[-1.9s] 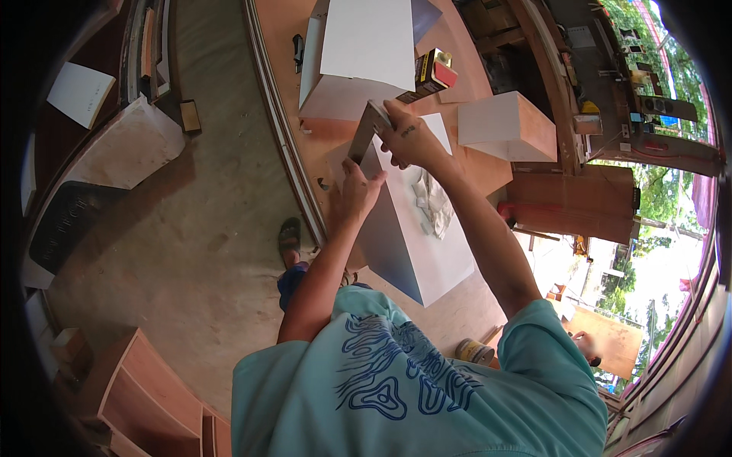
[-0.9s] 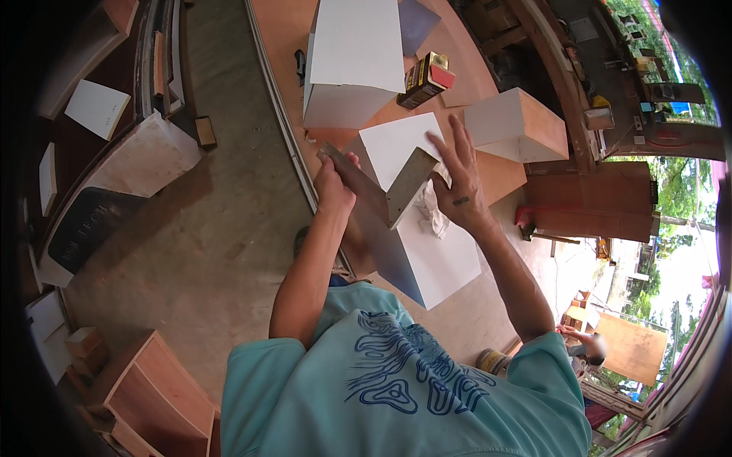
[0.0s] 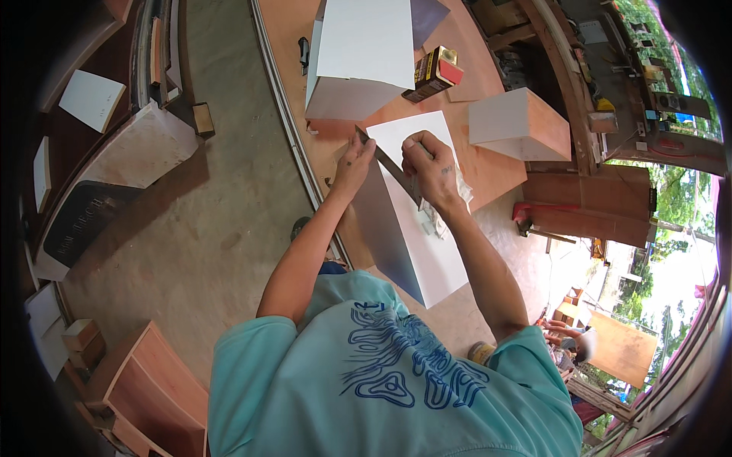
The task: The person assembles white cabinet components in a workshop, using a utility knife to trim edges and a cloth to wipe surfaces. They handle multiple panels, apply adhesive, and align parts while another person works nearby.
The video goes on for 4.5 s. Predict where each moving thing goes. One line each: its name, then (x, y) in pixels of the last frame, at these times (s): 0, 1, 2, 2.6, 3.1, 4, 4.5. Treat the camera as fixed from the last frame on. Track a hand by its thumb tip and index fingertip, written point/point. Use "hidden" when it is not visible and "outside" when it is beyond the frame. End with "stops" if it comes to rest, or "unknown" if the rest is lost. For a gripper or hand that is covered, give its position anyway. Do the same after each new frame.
metal try square: (398, 174) (414, 270) hidden hidden (413, 359) (403, 353) (396, 345)
left hand: (368, 144)/(355, 137) (406, 254)/(382, 222) (415, 275)/(410, 250) (399, 272)/(407, 250) (404, 272)/(417, 249) (407, 278)/(421, 254) (356, 267)/(355, 249)
right hand: (407, 143)/(407, 152) (429, 268)/(428, 272) (424, 345)/(424, 345) (383, 372)/(382, 372) (419, 343)/(416, 341) (406, 336)/(404, 334) (394, 321)/(391, 320)

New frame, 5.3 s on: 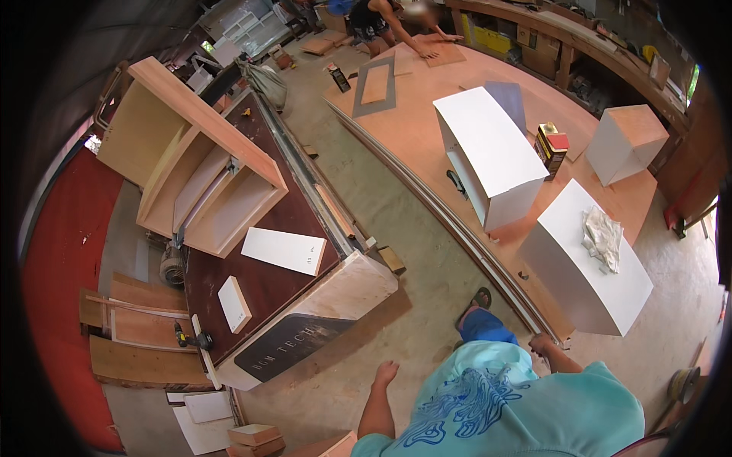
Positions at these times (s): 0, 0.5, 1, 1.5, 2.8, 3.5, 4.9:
metal try square: hidden hidden (495, 368) (397, 367) hidden hidden outside
left hand: (397, 365)/(392, 362) (410, 299)/(405, 295) (420, 241)/(419, 238) (394, 199)/(393, 197) (468, 266)/(476, 251) (499, 287)/(504, 271) (537, 340)/(541, 325)
right hand: (530, 344)/(530, 349) (521, 310)/(518, 316) (512, 345)/(511, 347) (423, 359)/(421, 358) (397, 418)/(396, 417) (350, 392)/(349, 392) outside

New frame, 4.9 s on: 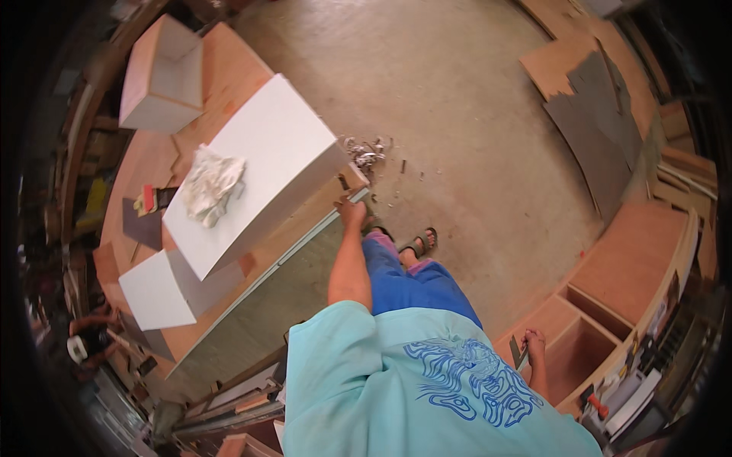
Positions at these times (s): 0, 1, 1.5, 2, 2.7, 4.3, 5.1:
metal try square: (518, 353) hidden hidden outside outside (302, 133) (301, 130)
left hand: (359, 204)/(344, 195) (311, 206)/(318, 205) (220, 287)/(227, 279) (274, 222)/(279, 235) (312, 138)/(317, 166) (349, 173)/(332, 162) (339, 174)/(328, 163)
right hand: (527, 331)/(525, 330) (523, 199)/(522, 198) (463, 93)/(461, 93) (374, 2)/(374, 4) (293, 22)/(289, 29) (283, 135)/(291, 134) (282, 141)/(291, 137)

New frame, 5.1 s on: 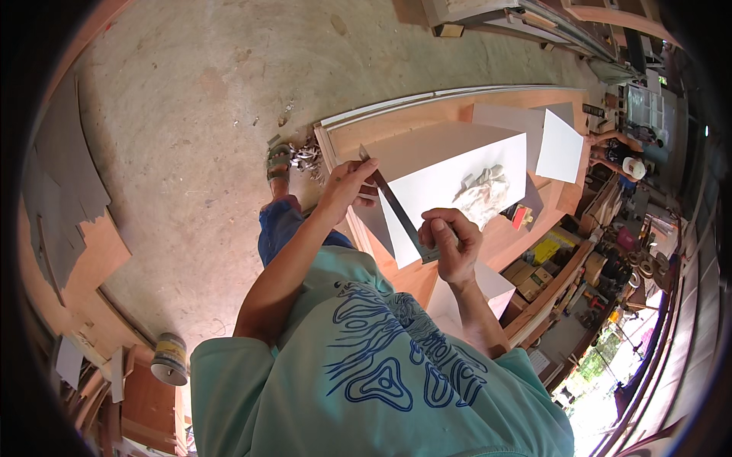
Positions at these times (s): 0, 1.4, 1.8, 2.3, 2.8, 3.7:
metal try square: (404, 217) (404, 217) (405, 218) (398, 216) (397, 223) (394, 228)
left hand: (375, 159)/(375, 172) (374, 159)/(373, 165) (377, 164)/(379, 169) (377, 162)/(380, 169) (377, 169)/(379, 174) (386, 190)/(372, 174)
right hand: (438, 219)/(425, 217) (436, 227)/(424, 227) (433, 227)/(423, 227) (422, 219)/(412, 221) (425, 230)/(416, 232) (420, 241)/(412, 241)

